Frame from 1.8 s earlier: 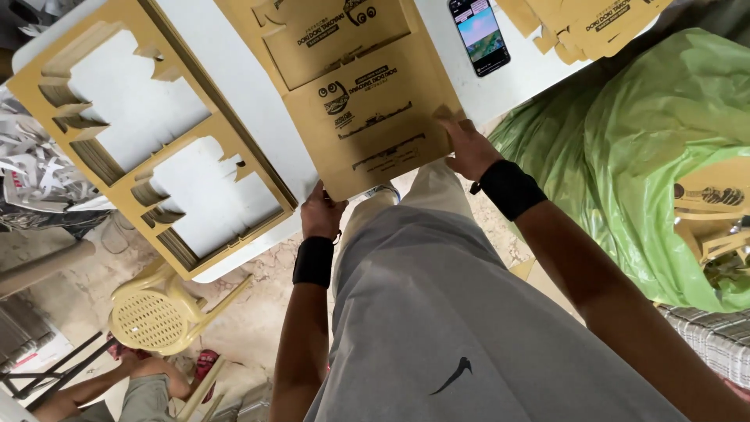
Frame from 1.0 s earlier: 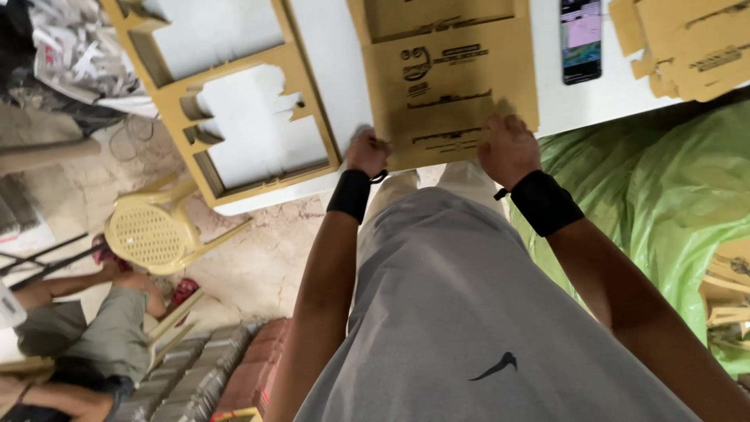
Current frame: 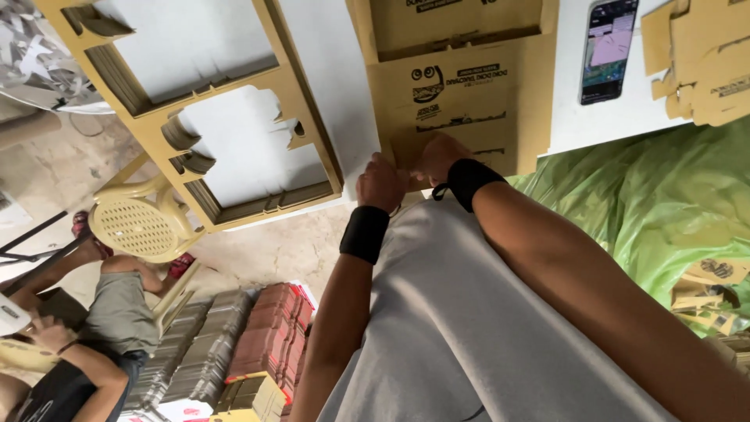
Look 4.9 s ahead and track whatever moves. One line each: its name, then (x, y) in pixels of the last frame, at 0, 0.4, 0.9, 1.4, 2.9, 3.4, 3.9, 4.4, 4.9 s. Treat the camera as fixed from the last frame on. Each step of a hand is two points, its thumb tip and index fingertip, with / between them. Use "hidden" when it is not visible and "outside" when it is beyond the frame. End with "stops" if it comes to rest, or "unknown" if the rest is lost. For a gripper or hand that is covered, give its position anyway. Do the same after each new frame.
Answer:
left hand: (400, 172)/(385, 169) (403, 166)/(386, 165) (410, 171)/(395, 177) (401, 187)/(413, 177) (436, 159)/(414, 141) (521, 167)/(546, 94) (524, 166)/(537, 89) (503, 162)/(531, 91) (504, 152)/(532, 87)
right hand: (408, 174)/(418, 178) (412, 167)/(422, 174) (414, 176)/(426, 180) (406, 179)/(418, 185) (474, 136)/(487, 149) (532, 151)/(518, 187) (528, 156)/(508, 177) (548, 154)/(522, 183) (556, 144)/(540, 175)

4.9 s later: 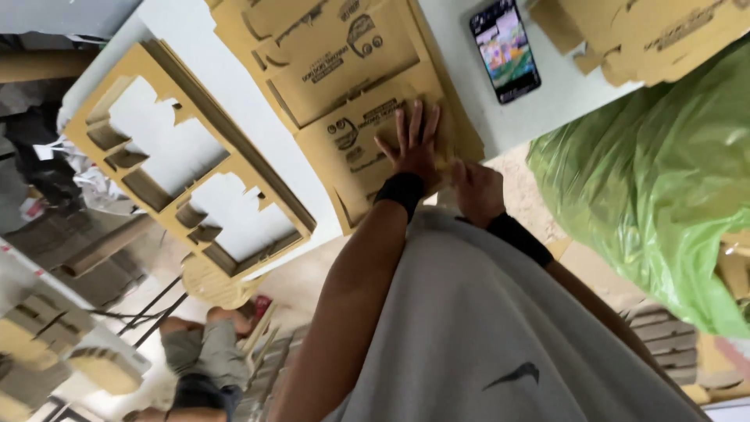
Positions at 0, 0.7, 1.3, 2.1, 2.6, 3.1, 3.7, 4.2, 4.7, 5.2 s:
stack of printed brown die-cut cardboard sheets: (357, 96) (359, 101) (354, 110) (345, 94) (355, 110) (353, 110) (357, 109) (376, 106) (362, 107) (363, 108)
left hand: (444, 168)/(436, 107) (422, 145)/(402, 102) (317, 146)/(316, 155) (332, 165)/(329, 168) (325, 180)/(320, 181) (327, 182)/(319, 181) (335, 183)/(323, 177) (345, 187)/(337, 181) (342, 187)/(335, 189) (345, 183)/(337, 184)
right hand: (454, 158)/(459, 187) (468, 159)/(477, 160) (371, 152)/(376, 164) (333, 147)/(351, 148) (310, 178)/(345, 192) (312, 182)/(338, 190) (323, 185)/(339, 189) (351, 171)/(368, 174) (369, 153)/(379, 153) (351, 199)/(373, 202)

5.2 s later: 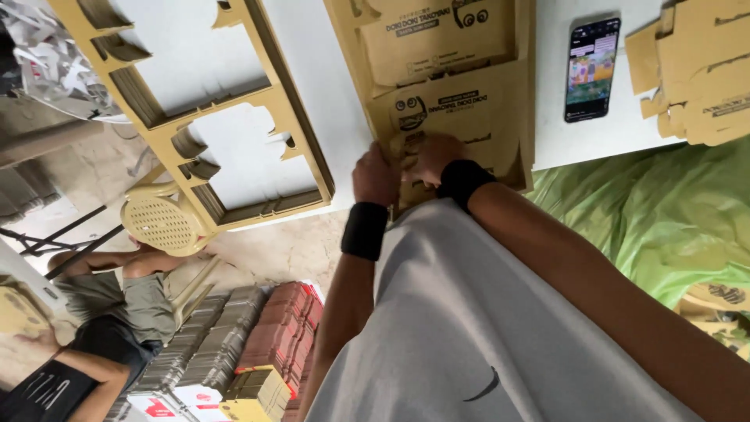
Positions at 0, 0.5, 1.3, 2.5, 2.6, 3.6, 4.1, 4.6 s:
left hand: (400, 158)/(385, 156) (396, 160)/(388, 160) (396, 183)/(379, 155) (379, 149)/(364, 150) (381, 151)/(367, 151) (495, 104)/(424, 71) (494, 104)/(422, 65) (491, 104)/(419, 65)
right hand: (400, 177)/(424, 186) (406, 175)/(419, 185) (391, 173)/(422, 184) (508, 94)/(528, 89) (504, 94)/(523, 85) (512, 93)/(517, 92) (508, 100)/(518, 105) (483, 86)/(512, 111)

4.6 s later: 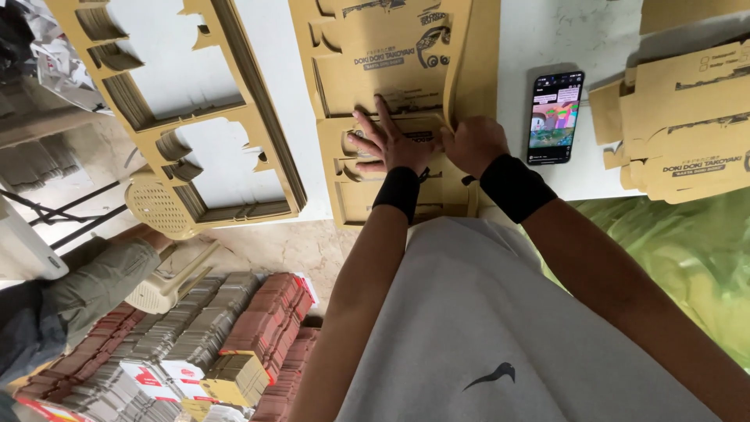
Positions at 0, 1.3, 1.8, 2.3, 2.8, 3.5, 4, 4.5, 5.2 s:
left hand: (444, 140)/(376, 98) (437, 139)/(371, 99) (450, 136)/(368, 101) (454, 163)/(385, 113) (458, 160)/(377, 119) (448, 165)/(369, 127) (440, 157)/(365, 128) (447, 164)/(368, 128) (449, 160)/(369, 127)
right hand: (439, 122)/(468, 148) (442, 135)/(473, 145) (446, 146)/(455, 131) (466, 155)/(478, 144) (467, 154)/(474, 152) (464, 160)/(469, 158) (463, 163)/(472, 162) (458, 166)/(463, 165) (458, 165)/(461, 164)

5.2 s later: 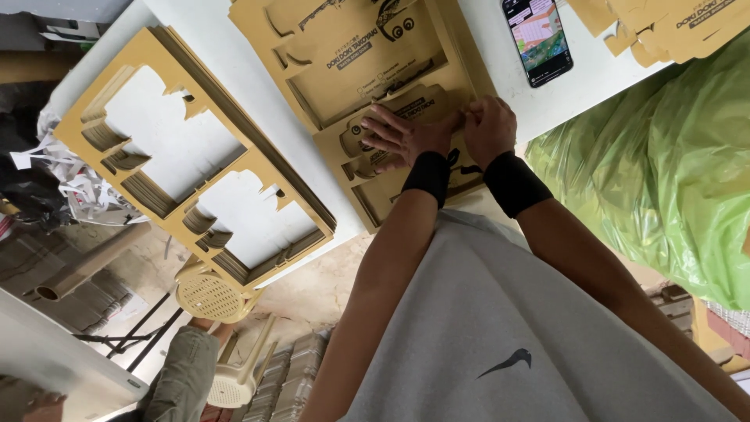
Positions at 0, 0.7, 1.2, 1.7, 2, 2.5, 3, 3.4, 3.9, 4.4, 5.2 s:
left hand: (461, 100)/(370, 109) (448, 113)/(371, 107) (462, 105)/(374, 108) (465, 105)/(373, 107) (464, 104)/(373, 107) (466, 103)/(374, 104) (468, 136)/(395, 94) (460, 148)/(405, 95) (470, 133)/(408, 86) (469, 140)/(414, 87) (466, 99)/(382, 98)
right hand: (470, 114)/(473, 111) (465, 127)/(470, 129) (474, 118)/(484, 104) (481, 104)/(481, 103) (471, 108)/(476, 106) (477, 113)/(478, 99) (484, 123)/(485, 98) (475, 131)/(481, 119) (479, 98)/(470, 123) (475, 100)/(477, 128) (477, 107)/(467, 134)

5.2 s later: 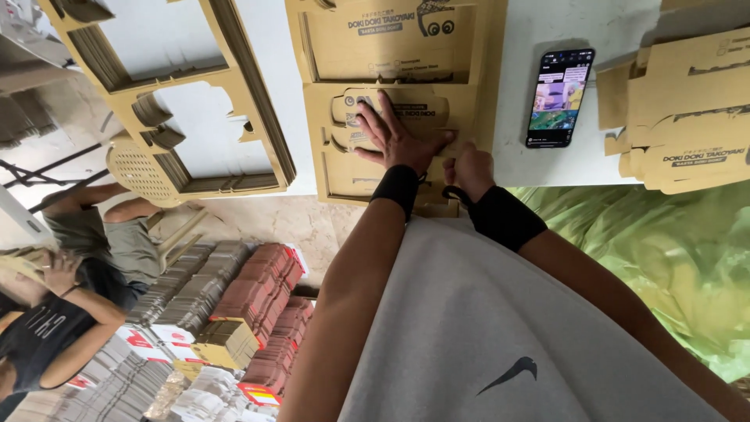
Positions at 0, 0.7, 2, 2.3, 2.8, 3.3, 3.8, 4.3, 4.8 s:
left hand: (452, 137)/(378, 94) (450, 136)/(375, 91) (430, 134)/(375, 95) (427, 123)/(373, 97) (427, 122)/(371, 97) (431, 124)/(375, 95) (411, 150)/(376, 107) (319, 105)/(321, 79) (326, 103)/(321, 77)
right hand: (463, 141)/(442, 160) (467, 138)/(473, 155) (457, 134)/(471, 129) (455, 135)/(468, 135) (452, 140)/(459, 123) (468, 111)/(470, 121) (471, 102)/(469, 114) (441, 122)/(447, 126) (440, 120)/(448, 124)

